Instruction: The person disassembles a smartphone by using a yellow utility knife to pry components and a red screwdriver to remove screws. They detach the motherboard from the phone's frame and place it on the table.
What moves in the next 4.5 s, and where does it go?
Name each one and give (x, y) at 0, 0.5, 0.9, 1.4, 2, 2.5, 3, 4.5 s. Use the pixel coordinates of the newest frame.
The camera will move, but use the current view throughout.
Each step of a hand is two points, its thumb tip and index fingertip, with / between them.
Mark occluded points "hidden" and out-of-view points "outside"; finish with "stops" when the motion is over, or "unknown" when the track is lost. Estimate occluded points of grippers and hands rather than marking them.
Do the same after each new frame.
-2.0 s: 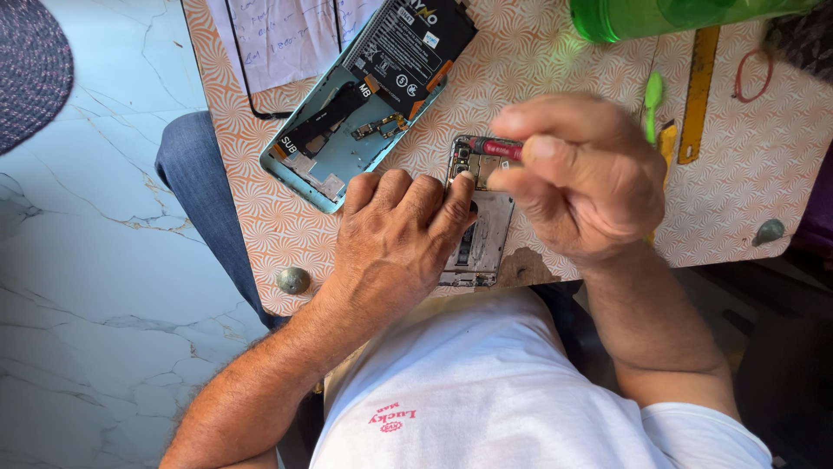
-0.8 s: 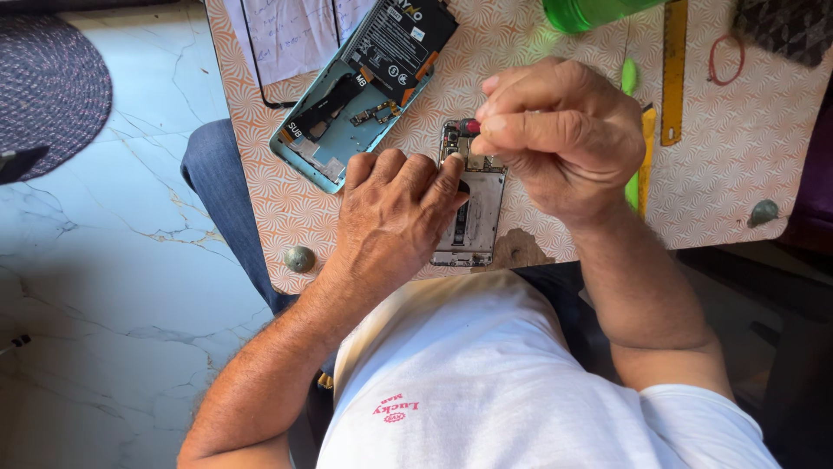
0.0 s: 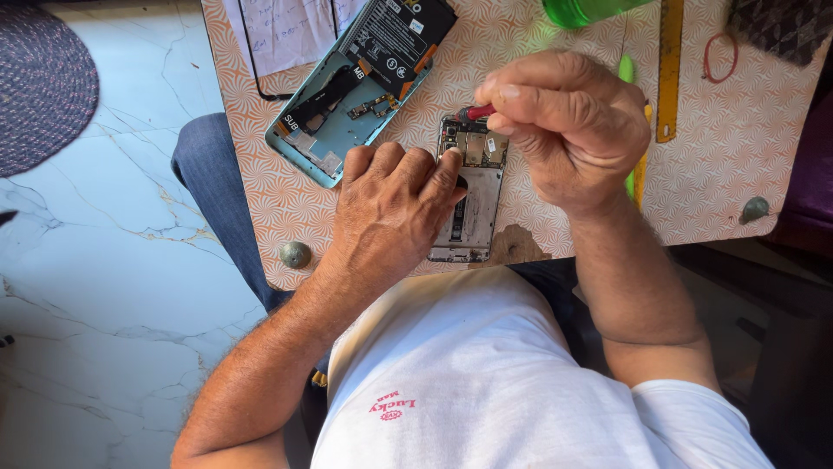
red screwdriver: (482, 112) (484, 112) (481, 116) (487, 116) (486, 120) (489, 116) (481, 124) (472, 129)
right hand: (485, 129)/(500, 106) (492, 126)/(505, 106) (492, 125)/(500, 112) (501, 126)/(508, 115) (499, 135)/(510, 119) (502, 123)/(506, 112) (493, 135)/(502, 117) (472, 144)/(487, 118)

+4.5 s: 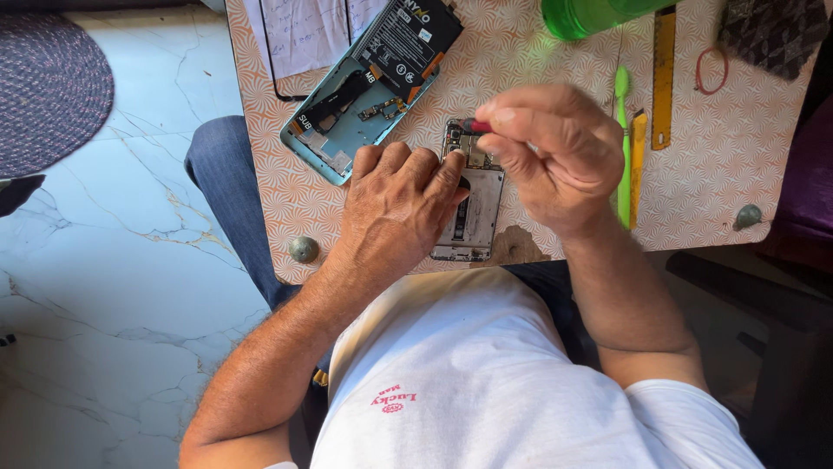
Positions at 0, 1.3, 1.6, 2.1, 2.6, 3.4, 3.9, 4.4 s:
red screwdriver: (482, 126) (493, 159) (492, 157) (495, 156) (496, 156) (498, 162) (589, 126) (525, 146)
left hand: (464, 196)/(460, 153) (446, 110)/(464, 57) (444, 113)/(462, 72) (457, 117)/(470, 69) (450, 120)/(470, 65) (344, 128)/(347, 102) (359, 128)/(357, 105) (452, 267)/(452, 191)
right hand: (481, 141)/(496, 116) (490, 168)/(487, 136) (491, 169)/(488, 133) (489, 168)/(490, 124) (490, 168)/(493, 122) (489, 170)/(493, 132) (566, 139)/(573, 124) (490, 161)/(508, 122)

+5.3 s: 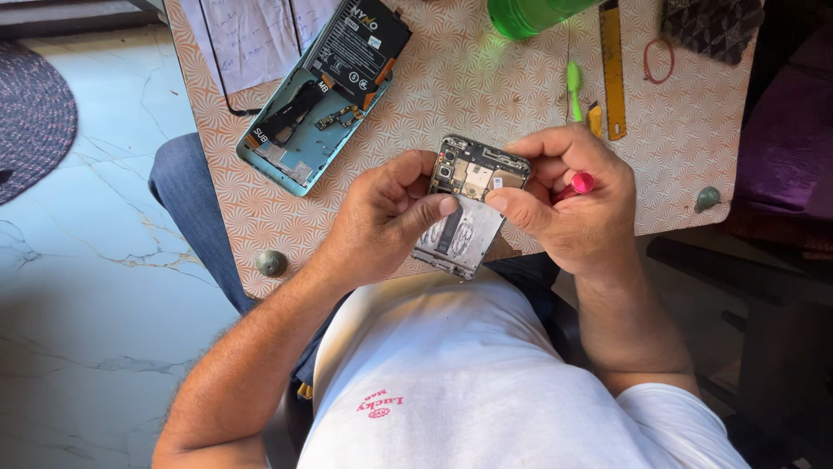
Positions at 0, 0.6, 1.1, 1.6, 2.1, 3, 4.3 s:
red screwdriver: (574, 188) (568, 188) (558, 185) (539, 156) (510, 133) (504, 128) (466, 139)
silver phone frame with screen: (470, 207) (465, 214) (461, 210) (455, 207) (444, 191) stops
phone motherboard: (480, 173) (478, 176) (475, 173) (470, 164) (451, 152) stops
left hand: (454, 206)/(461, 174) (449, 209)/(460, 181) (448, 207)/(456, 181) (446, 195)/(438, 178) (435, 173)/(404, 166) (428, 179)/(401, 181) (425, 178)/(399, 183)
right hand: (497, 192)/(514, 148) (495, 196)/(512, 148) (492, 185)/(503, 148) (540, 143)/(531, 135) (522, 133)/(565, 108) (513, 131)/(556, 119) (456, 163)/(474, 149)

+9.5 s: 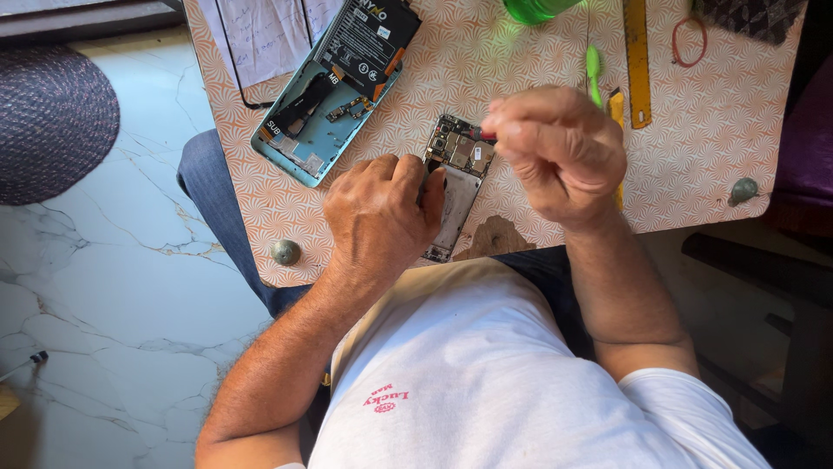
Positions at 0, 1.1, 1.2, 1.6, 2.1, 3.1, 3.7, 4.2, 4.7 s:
red screwdriver: (488, 134) (517, 118) (516, 119) (513, 119) (489, 130) (494, 133) (513, 115) (519, 125) (518, 103)
silver phone frame with screen: (454, 189) (455, 188) (455, 189) (456, 188) (454, 187) (453, 188) (453, 186) (460, 183) (452, 155)
phone motherboard: (463, 149) (463, 149) (463, 149) (463, 149) (463, 149) (463, 149) (463, 149) (463, 149) (466, 123)
left hand: (440, 172)/(413, 185) (440, 173)/(412, 185) (441, 173)/(412, 185) (440, 172)/(412, 182) (440, 172)/(412, 184) (441, 172)/(413, 182) (439, 171)/(412, 181) (447, 165)/(432, 128) (472, 198)/(430, 119)
right hand: (499, 145)/(502, 129) (538, 129)/(538, 98) (531, 130)/(535, 98) (526, 127)/(529, 100) (494, 146)/(491, 131) (501, 144)/(510, 120) (527, 125)/(536, 96) (491, 133)/(499, 95) (496, 112)/(520, 84)

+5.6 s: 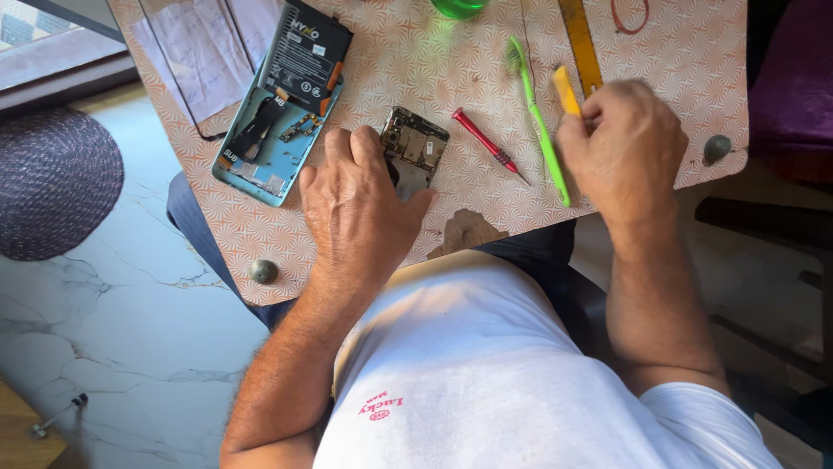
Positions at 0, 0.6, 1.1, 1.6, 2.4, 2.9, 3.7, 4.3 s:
silver phone frame with screen: (406, 164) (401, 152) (391, 162) (387, 130) (348, 152) (337, 221) (380, 222) (382, 217)
phone motherboard: (414, 141) (403, 135) (404, 136) (405, 137) (405, 137) (405, 137) (437, 125) (443, 141)
yellow utility knife: (569, 100) (510, 140) (538, 154) (533, 151) (496, 190) (412, 180) (435, 138) (411, 158)
left hand: (429, 198)/(374, 146) (394, 176)/(389, 155) (426, 183)/(423, 165) (373, 168)/(375, 146) (348, 160)/(334, 135) (335, 210)/(315, 207) (381, 216)/(362, 206) (377, 193)/(344, 146)
right hand: (570, 113)/(591, 121) (502, 135)/(520, 129) (509, 139)/(522, 131) (512, 135)/(529, 131) (465, 174)/(478, 141) (423, 188)/(411, 135) (450, 159)/(442, 102) (487, 137)/(432, 126)

